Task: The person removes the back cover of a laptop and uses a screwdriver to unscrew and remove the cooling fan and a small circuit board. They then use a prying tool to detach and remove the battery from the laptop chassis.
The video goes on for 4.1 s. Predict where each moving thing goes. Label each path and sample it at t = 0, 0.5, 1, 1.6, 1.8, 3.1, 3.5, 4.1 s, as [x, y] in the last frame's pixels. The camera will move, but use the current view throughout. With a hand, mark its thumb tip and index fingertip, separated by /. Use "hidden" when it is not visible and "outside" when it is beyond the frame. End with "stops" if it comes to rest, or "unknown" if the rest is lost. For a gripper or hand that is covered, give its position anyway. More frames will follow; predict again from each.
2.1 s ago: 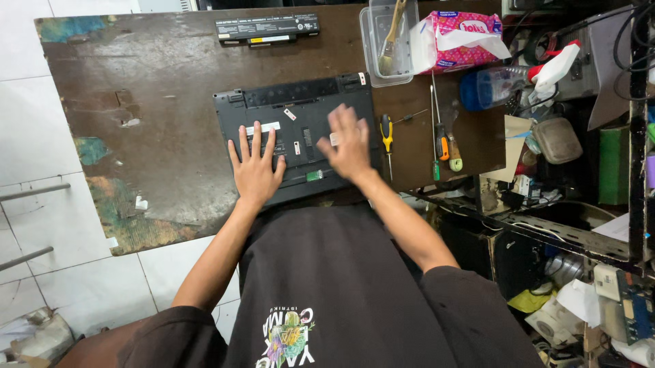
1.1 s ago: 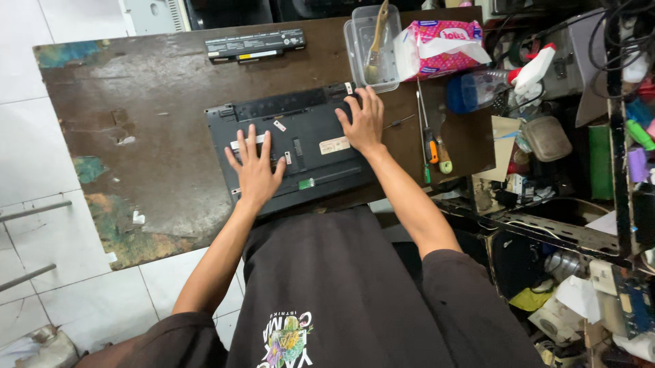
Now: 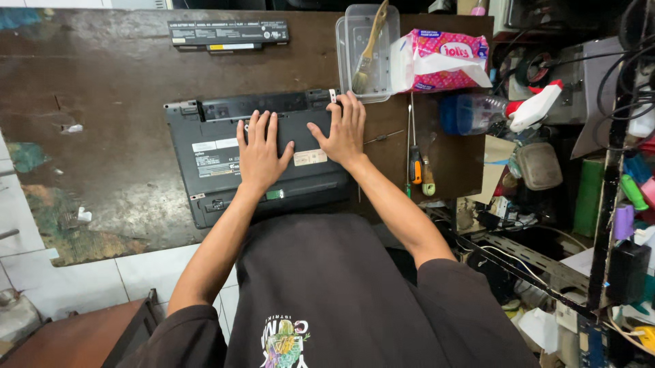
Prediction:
laptop back cover with cooling fan: [287, 150] [289, 149] [318, 201] [319, 209] [319, 194] [302, 173] [297, 170] [266, 154]
left hand: [292, 143]/[275, 114] [290, 144]/[269, 117] [292, 209]/[291, 203] [278, 217]/[288, 210] [281, 207]/[282, 202] [270, 173]/[272, 167] [264, 167]/[267, 159] [231, 174]/[225, 157]
right hand: [307, 126]/[329, 110] [307, 112]/[333, 111] [346, 203]/[357, 178] [353, 205]/[355, 202] [355, 188]/[360, 183] [345, 202]/[343, 199] [363, 181]/[363, 161] [318, 173]/[324, 151]

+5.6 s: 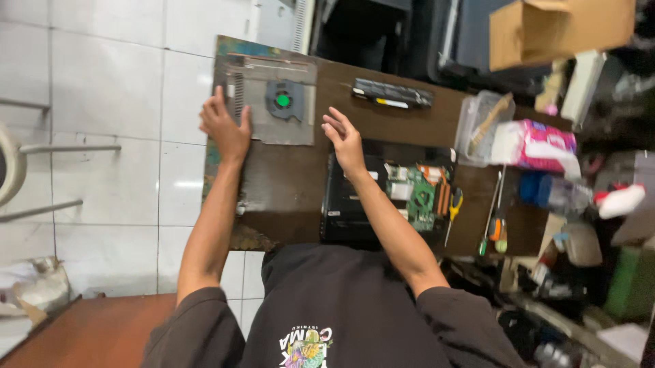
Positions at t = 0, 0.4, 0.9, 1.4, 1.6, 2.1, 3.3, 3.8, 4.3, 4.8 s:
laptop back cover with cooling fan: [271, 100] [276, 114] stops
yellow and black screwdriver: [454, 209] [454, 209] [454, 209] [454, 209] [461, 204] [462, 203] [467, 175] [459, 179] [452, 179] [434, 179]
left hand: [248, 111]/[218, 88] [357, 202]/[361, 182] [401, 221]/[409, 202] [409, 223]/[419, 208] [409, 233]/[418, 221] [413, 231]/[419, 220] [403, 177]/[403, 166] [400, 181]/[404, 173] [402, 180]/[404, 173] [410, 187]/[428, 173]
right hand: [325, 125]/[330, 108] [413, 213]/[412, 207] [431, 229]/[432, 223] [428, 229]/[428, 224] [457, 216]/[465, 208] [460, 209]/[468, 197] [458, 178]/[468, 169] [449, 183]/[460, 173] [442, 183]/[454, 173] [436, 189]/[438, 178]

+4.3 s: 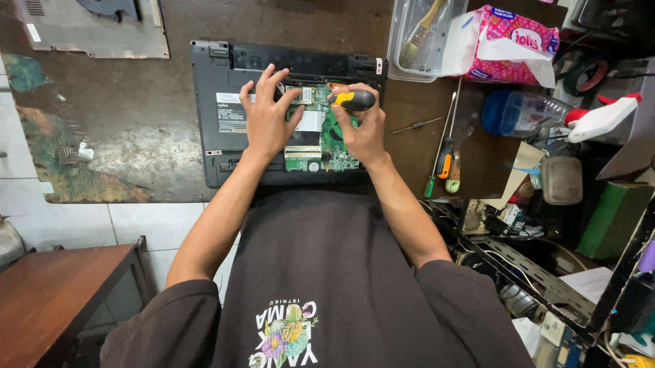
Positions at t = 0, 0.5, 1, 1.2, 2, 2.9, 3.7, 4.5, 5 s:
yellow and black screwdriver: [347, 99] [327, 101] [331, 100] [329, 96] hidden [329, 84] hidden [321, 87] [329, 94]
left hand: [300, 105]/[300, 95] [306, 114]/[323, 92] [318, 104]/[330, 91] [331, 109]/[331, 93] [329, 105]/[321, 93] [332, 90]/[324, 87] [334, 113]/[326, 103] [316, 101]/[321, 90] [330, 102]/[324, 84]
right hand: [334, 106]/[349, 89] [325, 114]/[320, 96] [313, 121]/[344, 95] [324, 107]/[340, 92] [310, 107]/[324, 91] [320, 86]/[345, 80] [353, 111]/[316, 116] [320, 94]/[326, 77] [323, 115]/[319, 73]

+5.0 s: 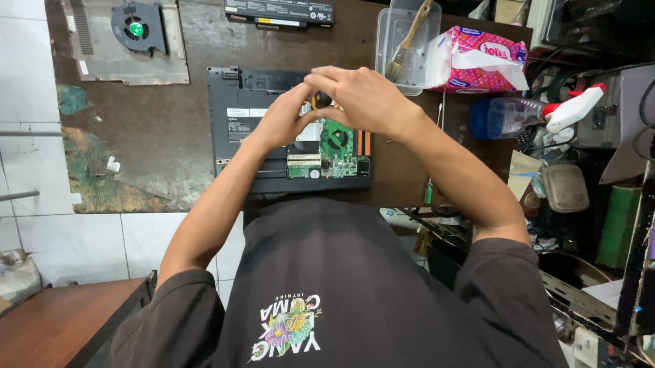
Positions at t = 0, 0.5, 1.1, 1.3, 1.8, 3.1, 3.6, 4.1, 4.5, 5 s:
yellow and black screwdriver: [319, 100] [317, 110] [321, 110] [322, 110] [325, 110] hidden [333, 108] [349, 107] [348, 136] [342, 159]
left hand: [323, 111]/[317, 97] [312, 115]/[331, 97] [328, 110]/[316, 101] [318, 119]/[321, 110] [332, 116]/[322, 98] [290, 112]/[296, 105] [303, 119]/[306, 109] [307, 123]/[303, 108] [308, 139]/[313, 129] [303, 162]/[306, 153]
right hand: [315, 117]/[310, 81] [323, 106]/[311, 98] [309, 100]/[320, 91] [311, 105]/[316, 97] [314, 117]/[307, 93] [322, 99]/[320, 85] [327, 96]/[323, 82] [348, 90]/[345, 72] [367, 127]/[369, 128] [342, 168]/[344, 160]

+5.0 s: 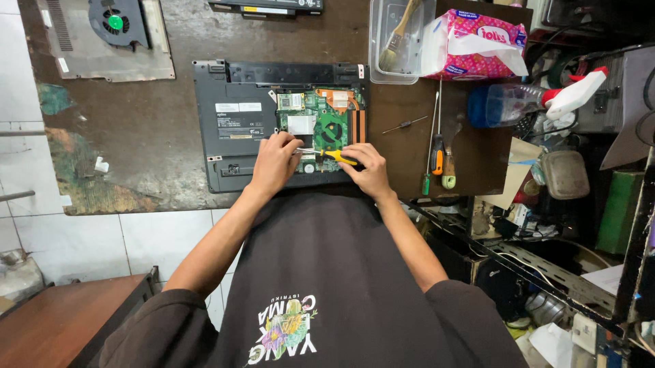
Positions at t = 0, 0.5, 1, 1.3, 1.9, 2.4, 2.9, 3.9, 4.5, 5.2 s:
yellow and black screwdriver: [335, 155] [324, 158] [324, 158] [324, 158] [324, 158] [324, 158] [324, 158] [324, 158] [344, 155] [367, 152]
left hand: [298, 156]/[301, 147] [293, 122]/[292, 111] [296, 113]/[298, 109] [296, 112]/[300, 109] [298, 109]/[299, 112] [299, 108]/[300, 112] [313, 113]/[314, 111] [315, 106]/[321, 102] [298, 144]/[310, 136] [325, 146]/[326, 145]
right hand: [338, 162]/[340, 153] [322, 125]/[322, 124] [306, 111]/[305, 109] [307, 109]/[306, 107] [304, 109]/[308, 111] [306, 108]/[310, 111] [316, 117]/[317, 108] [389, 79]/[391, 77] [380, 121]/[382, 118] [370, 161]/[377, 141]

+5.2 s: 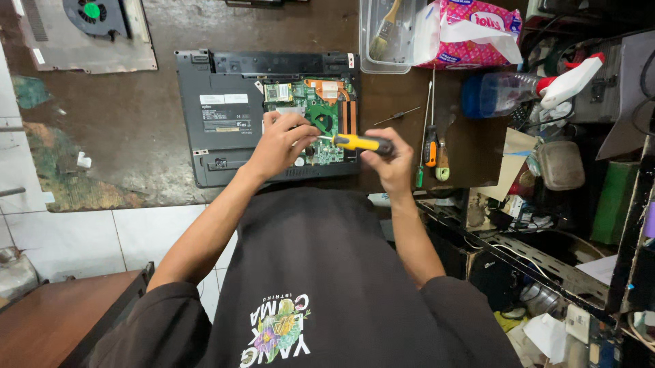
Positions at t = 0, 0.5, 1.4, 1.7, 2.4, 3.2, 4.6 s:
yellow and black screwdriver: [353, 142] [372, 133] [380, 116] [361, 123] stops
thin metal precision screwdriver: [398, 116] [398, 116] [398, 116] [390, 86] [387, 99] stops
left hand: [314, 137]/[315, 136] [275, 123]/[274, 104] [288, 102]/[288, 82] [287, 102]/[288, 86] stops
right hand: [360, 152]/[367, 131] [386, 130]/[381, 123] [366, 106]/[385, 99] [360, 99]/[370, 88] [294, 98]/[295, 98] [292, 98]/[297, 96] [317, 106]/[323, 98]

